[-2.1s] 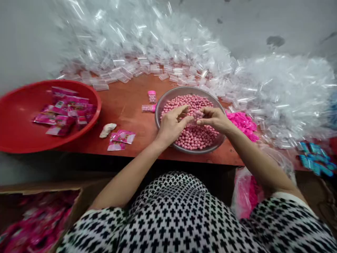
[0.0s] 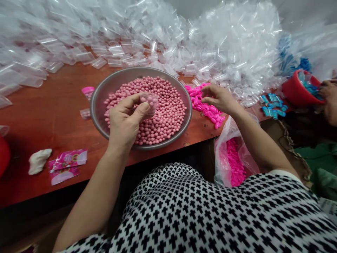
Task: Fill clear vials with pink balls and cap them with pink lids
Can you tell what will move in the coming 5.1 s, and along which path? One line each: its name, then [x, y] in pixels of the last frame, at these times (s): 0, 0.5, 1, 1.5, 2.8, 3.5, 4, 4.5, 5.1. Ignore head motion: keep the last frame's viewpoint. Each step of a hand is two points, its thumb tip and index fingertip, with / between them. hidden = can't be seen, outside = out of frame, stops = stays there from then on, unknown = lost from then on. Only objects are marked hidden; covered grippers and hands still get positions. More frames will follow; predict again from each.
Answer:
clear plastic vial: [148, 103] [149, 104] [159, 108] [150, 113] [145, 109] [139, 106] [134, 107] [141, 115] [139, 114]
pink vial lid: hidden hidden [166, 92] [155, 106] [145, 98] [135, 93] [132, 93] [141, 97] [140, 99]
left hand: [153, 102]/[149, 95] [152, 103]/[151, 98] [161, 112]/[163, 104] [154, 115]/[162, 111] [143, 106]/[147, 103] [138, 103]/[141, 101] [135, 100]/[139, 98] [141, 102]/[153, 102] [139, 102]/[150, 104]
right hand: [200, 101]/[199, 94] [201, 111]/[201, 109] [172, 104]/[167, 98] [162, 117]/[151, 113] [142, 115]/[142, 88] [139, 112]/[132, 83] [137, 121]/[133, 84] [142, 106]/[137, 91] [143, 107]/[132, 89]

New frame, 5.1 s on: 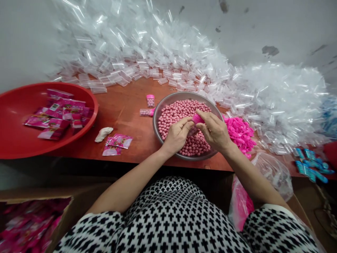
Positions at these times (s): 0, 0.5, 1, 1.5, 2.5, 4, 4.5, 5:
clear plastic vial: [193, 129] [191, 127] [155, 99] [153, 101] [150, 106] stops
pink vial lid: [198, 119] [191, 117] [163, 86] [160, 93] [154, 106] stops
clear plastic vial: hidden hidden hidden hidden [189, 120] [199, 125] stops
left hand: [196, 121]/[199, 123] [191, 120]/[193, 125] [157, 90]/[158, 88] [174, 99]/[169, 91] [179, 117]/[182, 114] [203, 125]/[199, 122] [207, 128]/[202, 124] [204, 126]/[199, 122]
right hand: [196, 124]/[192, 110] [187, 127]/[190, 111] [222, 106]/[223, 99] [224, 116]/[226, 115] [194, 124]/[191, 126] [223, 139]/[221, 137] [229, 137]/[232, 139] [201, 133]/[202, 127]

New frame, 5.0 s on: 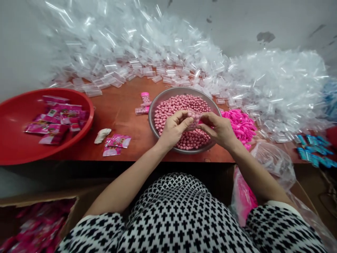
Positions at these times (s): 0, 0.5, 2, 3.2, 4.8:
clear plastic vial: [194, 119] [191, 115] [190, 126] hidden hidden
pink vial lid: hidden [199, 108] [195, 118] hidden hidden
left hand: [197, 118]/[193, 115] [190, 118]/[192, 112] [188, 122]/[192, 117] [164, 105]/[164, 97] [190, 116]/[184, 112]
right hand: [196, 126]/[197, 120] [201, 112]/[196, 106] [194, 113]/[187, 125] unknown

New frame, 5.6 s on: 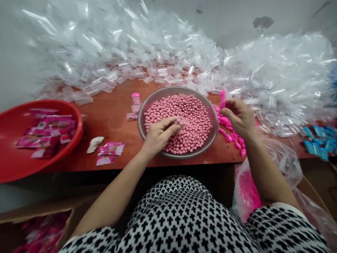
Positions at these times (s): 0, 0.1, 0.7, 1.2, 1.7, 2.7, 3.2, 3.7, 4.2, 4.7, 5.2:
clear plastic vial: [181, 124] [181, 124] [178, 128] [178, 130] [173, 121] [145, 108] [130, 108] [121, 108] stops
pink vial lid: [223, 100] [198, 106] [182, 122] [181, 124] [176, 112] [140, 96] [132, 101] [127, 103] stops
left hand: [182, 125]/[183, 119] [183, 127]/[184, 120] [178, 131]/[185, 128] [180, 132]/[184, 131] [171, 120]/[175, 115] [146, 104]/[139, 91] [132, 105]/[125, 93] [172, 109]/[172, 100] [163, 117]/[164, 108] [178, 122]/[181, 115] [180, 120]/[177, 114]
right hand: [221, 110]/[218, 105] [200, 117]/[198, 112] [184, 131]/[185, 133] [183, 133]/[178, 125] [174, 130]/[170, 104] [189, 113]/[197, 85] [224, 99]/[229, 98] unknown

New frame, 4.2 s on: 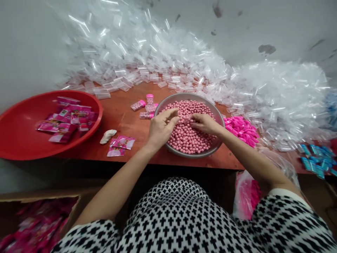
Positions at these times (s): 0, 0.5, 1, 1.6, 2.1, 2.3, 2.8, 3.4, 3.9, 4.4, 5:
clear plastic vial: [187, 121] [192, 120] [178, 123] [171, 125] [184, 125] [192, 124] [195, 127] [194, 130] [194, 126] [191, 127] [159, 111]
pink vial lid: hidden hidden hidden hidden hidden [222, 115] [201, 118] [198, 123] [196, 118] [193, 119] [147, 100]
left hand: [179, 118]/[180, 110] [192, 124]/[194, 118] [194, 122]/[191, 117] [194, 123]/[194, 117] [197, 124]/[195, 120] [197, 127]/[197, 122] [194, 128]/[199, 123] [193, 132]/[198, 130] [191, 125]/[193, 123] [190, 125]/[191, 123] [164, 97]/[161, 89]
right hand: [191, 126]/[188, 125] [195, 126]/[193, 114] [218, 118]/[216, 113] [235, 146]/[231, 141] [231, 138]/[231, 138] [223, 125]/[219, 120] [200, 128]/[195, 124] [199, 132]/[193, 124] [187, 134]/[190, 110] [185, 129]/[188, 112] [234, 110]/[230, 108]

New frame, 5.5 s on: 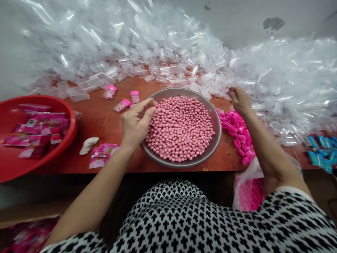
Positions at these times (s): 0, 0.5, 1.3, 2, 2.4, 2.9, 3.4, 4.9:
clear plastic vial: [232, 95] [179, 119] [180, 128] [178, 128] [181, 131] [181, 130] [181, 129] [179, 127]
left hand: [155, 108]/[155, 101] [157, 114]/[160, 106] [180, 129]/[183, 120] [184, 136]/[184, 120] [187, 138]/[187, 128] [186, 131]/[185, 121] [186, 130]/[185, 121] [180, 132]/[186, 126]
right hand: [229, 95]/[226, 92] [179, 124]/[175, 124] [185, 128]/[179, 125] [198, 139]/[198, 140] [186, 121]/[178, 116] [241, 138]/[238, 138] [234, 136]/[231, 134] [180, 127]/[177, 118]

